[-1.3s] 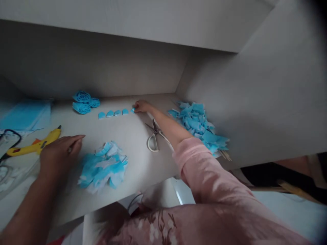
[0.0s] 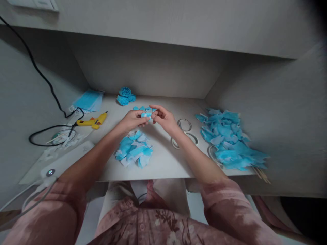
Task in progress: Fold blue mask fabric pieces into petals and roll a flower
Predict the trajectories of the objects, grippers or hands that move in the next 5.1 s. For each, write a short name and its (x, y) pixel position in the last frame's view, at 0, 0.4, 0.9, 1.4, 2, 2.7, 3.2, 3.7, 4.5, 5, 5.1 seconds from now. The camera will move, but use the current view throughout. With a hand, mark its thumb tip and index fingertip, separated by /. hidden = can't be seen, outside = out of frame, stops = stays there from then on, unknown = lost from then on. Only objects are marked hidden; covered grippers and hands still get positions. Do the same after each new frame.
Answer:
blue fabric petal with tape strips: (147, 116) (148, 117) (146, 122) (146, 120) (146, 119) (145, 120) (149, 116) (150, 116) (152, 119) stops
left hand: (153, 120)/(147, 121) (153, 120)/(149, 121) (150, 124)/(145, 125) (148, 121)/(143, 123) (149, 123)/(145, 124) (149, 123)/(144, 124) (146, 118)/(144, 119) (148, 122)/(147, 123) stops
right hand: (149, 116)/(148, 107) (152, 118)/(151, 109) (152, 119)/(148, 114) (153, 118)/(148, 112) (150, 120)/(148, 116) (149, 122)/(149, 124) (152, 120)/(152, 122) (151, 122)/(152, 126) stops

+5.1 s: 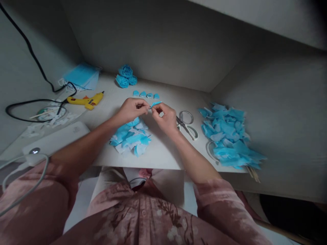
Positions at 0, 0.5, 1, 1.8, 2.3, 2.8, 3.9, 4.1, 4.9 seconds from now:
blue fabric petal with tape strips: (156, 105) (151, 104) (150, 104) (160, 97) (149, 99) (146, 105) (150, 109) (150, 110) (153, 106)
left hand: (149, 108)/(148, 112) (149, 107)/(147, 108) (150, 108)/(148, 110) (40, 102)/(37, 113) (51, 88)/(53, 95) (145, 103)/(142, 105) (150, 106)/(147, 108) (149, 105)/(147, 108) (152, 108)/(150, 108)
right hand: (154, 109)/(153, 113) (154, 108)/(153, 111) (153, 106)/(153, 110) (165, 99)/(166, 103) (155, 100)/(156, 104) (152, 103)/(152, 108) (152, 110)/(152, 110) (154, 110)/(153, 112) (155, 108)/(153, 111)

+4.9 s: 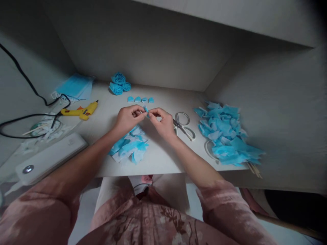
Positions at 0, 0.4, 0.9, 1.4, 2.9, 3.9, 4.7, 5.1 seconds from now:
blue fabric petal with tape strips: (147, 111) (146, 111) (147, 110) (147, 111) (149, 115) (147, 112) (147, 111) (149, 117)
right hand: (149, 113)/(147, 115) (149, 114)/(147, 117) (149, 114)/(147, 117) (150, 114)/(148, 118) (150, 111)/(149, 100) (147, 115)/(147, 116) (155, 108)/(151, 105) (149, 114)/(145, 109)

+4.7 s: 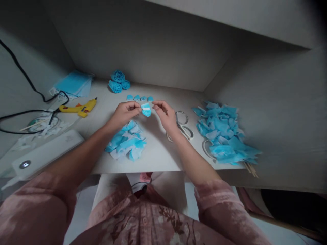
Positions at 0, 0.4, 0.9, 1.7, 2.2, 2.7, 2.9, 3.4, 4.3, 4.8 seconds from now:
blue fabric petal with tape strips: (146, 110) (147, 115) (147, 113) (146, 115) (147, 115) (144, 113) (144, 114) (142, 117) (146, 109) (145, 108)
left hand: (142, 110)/(140, 112) (144, 113)/(143, 115) (144, 111)/(144, 111) (144, 112)/(144, 115) (147, 112)/(144, 114) (141, 111)/(140, 114) (141, 111)/(140, 111) (144, 113)/(143, 104) (144, 107)/(142, 113) (145, 109)/(141, 113)
right hand: (154, 106)/(150, 104) (148, 112)/(144, 107) (149, 112)/(147, 102) (147, 112)/(145, 102) (149, 111)/(147, 102) (148, 111)/(143, 103) (146, 114)/(141, 106) (145, 117)/(141, 108) (149, 110)/(144, 109) (145, 112)/(143, 108)

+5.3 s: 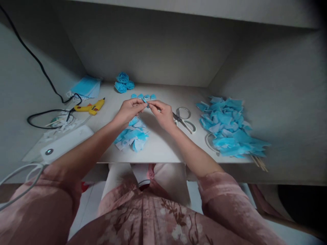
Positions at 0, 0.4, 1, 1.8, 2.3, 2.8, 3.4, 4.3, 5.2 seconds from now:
blue fabric petal with tape strips: (146, 103) (147, 104) (147, 103) (150, 100) (153, 100) (151, 100) (147, 104) (129, 98) (131, 99)
left hand: (148, 104)/(144, 107) (147, 105)/(145, 105) (148, 106)/(147, 107) (142, 106)/(142, 107) (66, 116)/(65, 119) unknown
right hand: (149, 105)/(144, 104) (149, 105)/(144, 104) (150, 104)/(146, 103) (156, 100)/(154, 101) (158, 99)/(157, 100) (155, 99)/(154, 101) (150, 102)/(149, 103) (160, 94)/(157, 94) (155, 93)/(154, 88)

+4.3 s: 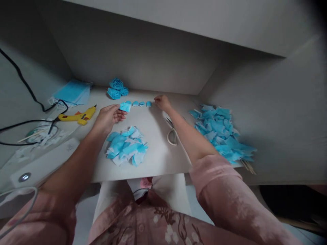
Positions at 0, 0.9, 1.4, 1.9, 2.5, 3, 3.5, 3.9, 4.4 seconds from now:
blue fabric petal with tape strips: (125, 107) (127, 108) (129, 108) (113, 99) (115, 100) (116, 101) (125, 105) (140, 117) (140, 120)
folded blue fabric petal: (149, 104) (154, 105) (153, 121) (158, 129) stops
folded blue fabric petal: (129, 104) (129, 104) (129, 104) (129, 104) (129, 104) (130, 99) (132, 94) (138, 107) (146, 111)
left hand: (121, 106)/(122, 109) (123, 107)/(123, 112) (122, 106)/(123, 111) (106, 100)/(108, 103) (109, 99)/(110, 105) (110, 100)/(112, 105) (121, 103)/(122, 107) (136, 113)/(138, 115) (137, 116)/(138, 119)
right hand: (156, 101)/(152, 101) (155, 103)/(153, 98) (155, 120)/(153, 121) (135, 104)/(133, 105) (137, 98)/(135, 99) (128, 104)/(128, 102) (135, 96)/(132, 91) (143, 110)/(140, 104) (147, 107)/(147, 106)

